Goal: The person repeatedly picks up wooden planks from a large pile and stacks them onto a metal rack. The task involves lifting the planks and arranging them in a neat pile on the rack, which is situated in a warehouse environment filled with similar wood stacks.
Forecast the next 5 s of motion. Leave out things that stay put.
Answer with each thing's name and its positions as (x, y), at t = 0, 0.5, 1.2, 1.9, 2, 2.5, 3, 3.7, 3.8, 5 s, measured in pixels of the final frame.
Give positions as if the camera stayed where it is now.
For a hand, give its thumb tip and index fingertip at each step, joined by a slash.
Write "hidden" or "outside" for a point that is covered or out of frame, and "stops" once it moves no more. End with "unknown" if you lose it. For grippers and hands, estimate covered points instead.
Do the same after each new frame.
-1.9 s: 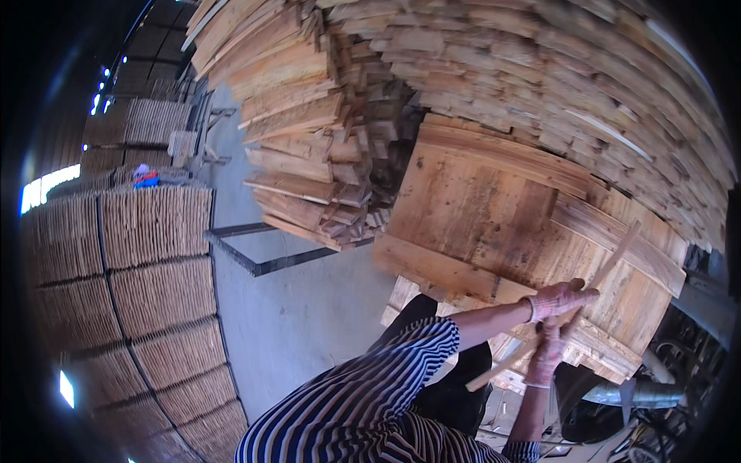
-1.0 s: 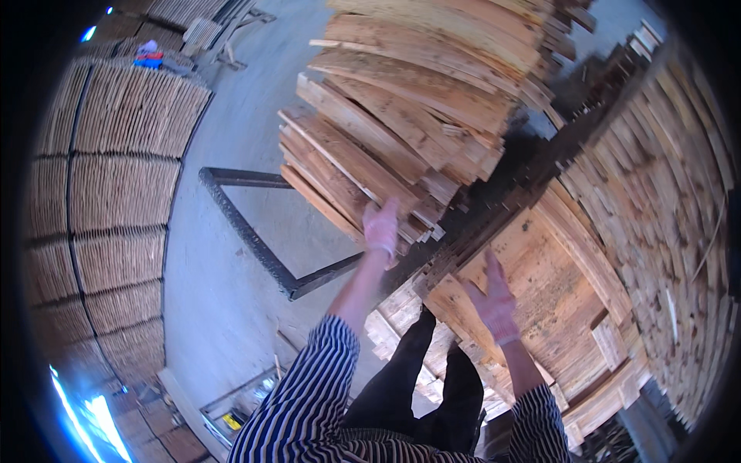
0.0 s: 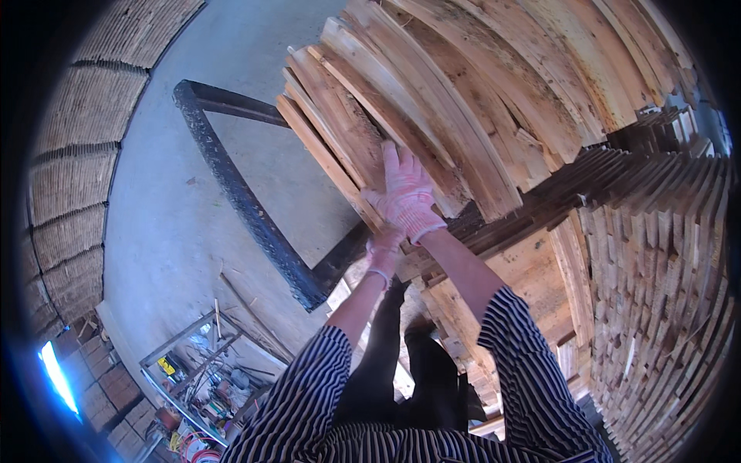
narrow wooden plank: (536, 407) (536, 407) (536, 407) (536, 407) (536, 407) (536, 407) (536, 407) (536, 407) (536, 407) (534, 329)
bunch of three wooden planks: (342, 168) (334, 209) (396, 298) (591, 325) (599, 320) (526, 350) (509, 309) (504, 269) (504, 273) (497, 278)
left hand: (393, 236)/(385, 231) (395, 265)/(399, 261) (387, 294)/(398, 275) (551, 365)/(574, 328) (557, 365)/(581, 326) (521, 297)/(505, 260) (514, 257)/(509, 215) (511, 243)/(484, 218) (510, 242)/(483, 218) (493, 246)/(476, 227)
right hand: (354, 200)/(369, 144) (369, 199)/(381, 148) (458, 397)/(465, 327) (542, 381)/(598, 336) (543, 379)/(595, 332) (517, 364)/(541, 368) (510, 327)/(538, 339) (524, 305)/(545, 312) (523, 293)/(544, 302) (529, 298)/(559, 298)

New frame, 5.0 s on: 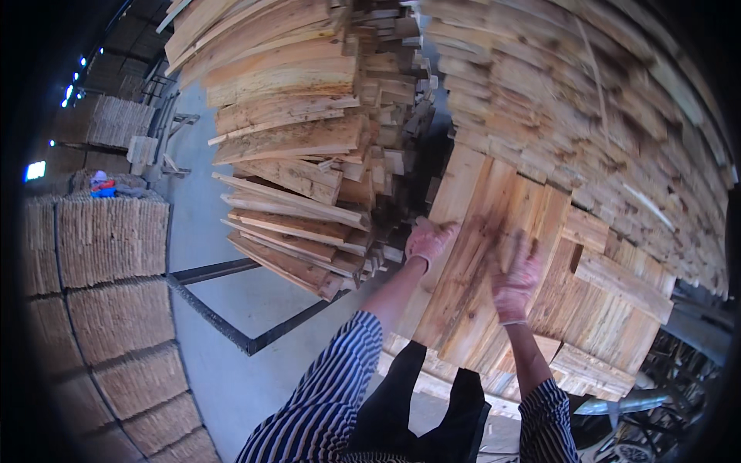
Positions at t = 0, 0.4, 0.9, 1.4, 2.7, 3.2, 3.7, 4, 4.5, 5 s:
bunch of speckled wooden planks: (284, 156) (293, 140) (270, 160) (283, 191) (446, 164) (469, 223) (497, 288) (525, 293) (535, 285) (558, 292)
left hand: (454, 233)/(434, 230) (459, 221)/(440, 206) (296, 207)/(333, 198) (300, 220)/(320, 217) (474, 306)/(436, 219) (460, 263)/(459, 232) (502, 260)/(495, 258) (530, 275)/(522, 273) (544, 256)/(536, 255) (548, 329)/(559, 269)
right hand: (493, 253)/(524, 229) (359, 144)/(386, 96) (339, 182)/(356, 129) (280, 213)/(315, 172) (436, 326)/(513, 216) (476, 336)/(543, 255) (546, 296)/(572, 285) (512, 333)/(539, 301) (561, 301)/(593, 290) (589, 323)/(614, 311)

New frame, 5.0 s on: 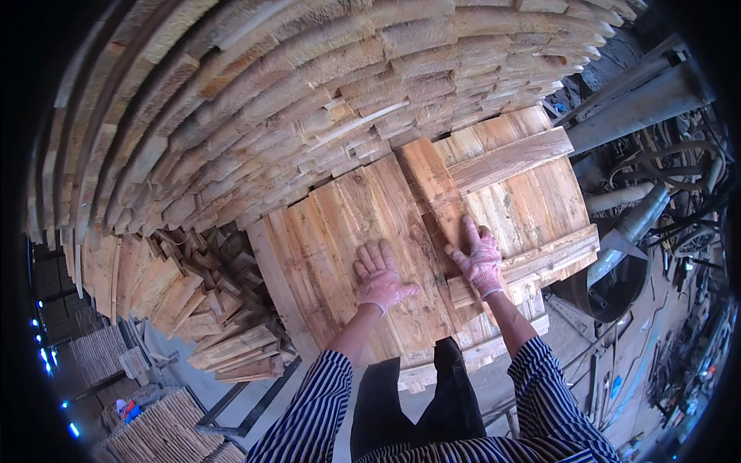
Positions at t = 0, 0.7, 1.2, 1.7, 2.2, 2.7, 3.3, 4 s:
pair of pale wooden planks: hidden (217, 356) (228, 358) (232, 379) (208, 383) (241, 377) (260, 327) (456, 268)
left hand: (419, 287)/(380, 240) (285, 290)/(292, 285) (241, 332)/(249, 357) (250, 373)/(258, 380) (221, 360)/(235, 359) (300, 373)/(297, 361) (284, 322)/(291, 303) (373, 230)/(387, 230)
right hand: (449, 252)/(471, 216) (449, 246)/(460, 222) (409, 271)/(412, 246) (255, 336)/(247, 312) (256, 377)/(250, 359) (275, 375)/(271, 331) (320, 349)/(312, 282) (469, 241)/(490, 210)

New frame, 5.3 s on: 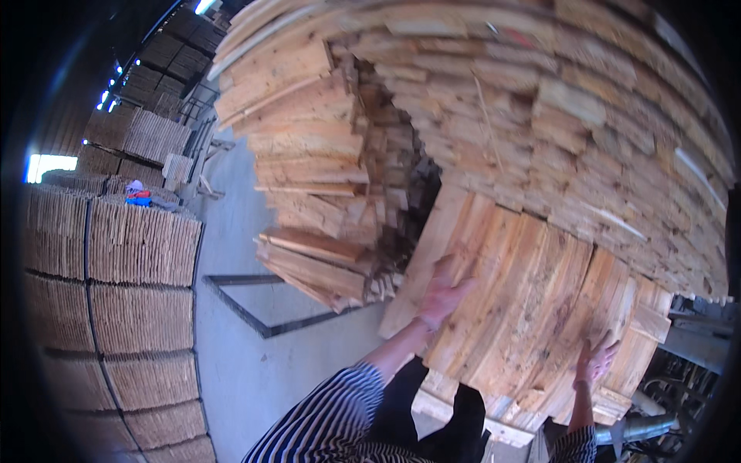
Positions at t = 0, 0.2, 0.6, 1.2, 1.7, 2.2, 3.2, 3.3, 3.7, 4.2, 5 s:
pair of knotty wooden planks: (278, 102) (278, 102) (261, 83) (257, 86) (259, 97) (287, 188) (497, 275) (533, 297) (606, 351) (617, 370) (626, 348)
left hand: (475, 282)/(454, 255) (355, 226)/(336, 213) (284, 61)/(318, 65) (287, 63)/(310, 62) (292, 82)/(305, 79) (309, 204)/(339, 202) (482, 288)/(483, 260) (507, 284)/(507, 277) (549, 293)/(543, 291) (593, 319)/(583, 330) (560, 382)/(592, 342)
right hand: (592, 341)/(614, 330) (506, 318)/(534, 292) (448, 297)/(494, 269) (324, 52)/(314, 17) (319, 60)/(337, 24) (325, 239)/(358, 199) (449, 344)/(504, 298) (483, 359)/(525, 326) (616, 353)/(634, 349) (578, 379)/(598, 352) (622, 329)/(640, 318)

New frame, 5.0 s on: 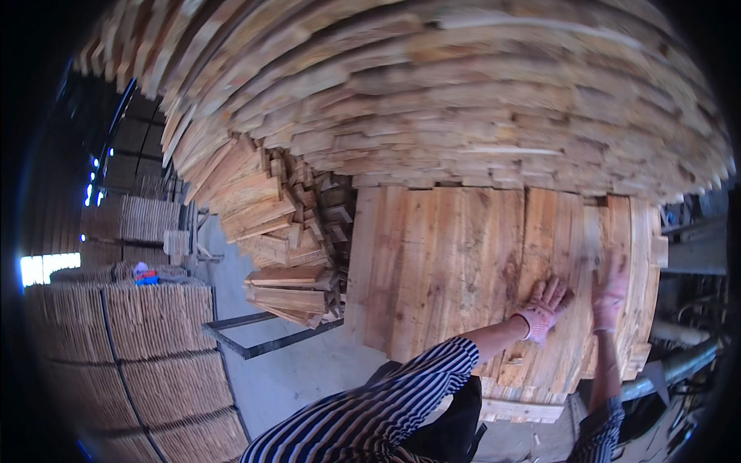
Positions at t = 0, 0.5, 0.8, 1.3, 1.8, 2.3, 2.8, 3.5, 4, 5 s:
wide pale wooden plank: hidden hidden hidden (180, 112) (174, 116) (197, 121) (219, 175) (235, 201) (229, 222) (313, 281)
brown wooden plank: hidden hidden hidden (176, 95) (198, 92) (179, 205) (221, 228) (241, 237) (249, 248) (280, 281)
tan wooden plank: hidden hidden hidden hidden hidden hidden (242, 204) (262, 220) (269, 240) (289, 279)
long light wooden plank: hidden hidden hidden (172, 89) (181, 88) (225, 208) stops
left hand: (543, 348)/(568, 295) (313, 234)/(301, 225) (215, 148)/(230, 147) (183, 80)/(200, 83) (183, 97)/(198, 89) (185, 224)/(201, 216) (230, 230)/(246, 225) (260, 233)/(252, 246) (269, 249)/(277, 243) (285, 302)/(305, 262)
right hand: (598, 269)/(615, 248) (416, 273)/(437, 236) (413, 282)/(441, 233) (415, 283)/(448, 239) (421, 276)/(456, 232) (422, 275)/(449, 230) (235, 186)/(219, 152) (249, 210)/(247, 188) (239, 231)/(241, 214) (317, 329)/(317, 241)

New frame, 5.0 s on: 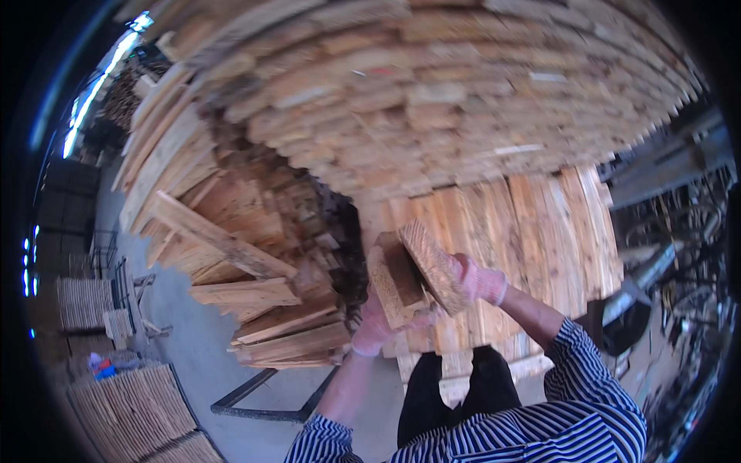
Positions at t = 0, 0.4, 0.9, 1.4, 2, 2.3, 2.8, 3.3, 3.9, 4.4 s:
wide pale wooden plank: (434, 269) (486, 243) (613, 239) (609, 228) (600, 223) stops
brown wooden plank: (391, 284) (461, 247) (532, 275) (535, 278) (537, 278) (482, 275) (463, 288) (451, 324) (448, 327) (434, 327)
tan wooden plank: (403, 278) (534, 235) (567, 265) (571, 268) (591, 323) (570, 316) (594, 303) (574, 291) (572, 294) (552, 306)
left hand: (416, 298)/(408, 258) (468, 252)/(467, 238) (516, 229)/(512, 232) (518, 229)/(512, 232) (552, 282)/(535, 256) (496, 296)/(490, 250) (453, 306)/(452, 271) (448, 337)/(446, 307) (427, 304)/(399, 283) (248, 240)/(233, 251)
right hand: (426, 322)/(411, 237) (479, 295)/(486, 233) (600, 239)/(609, 224) (598, 215)/(603, 205) (550, 328)/(561, 330) (552, 318)/(561, 331) (579, 323)/(599, 289) (574, 305)/(566, 274) (575, 315)/(568, 274) (453, 331)/(447, 291)

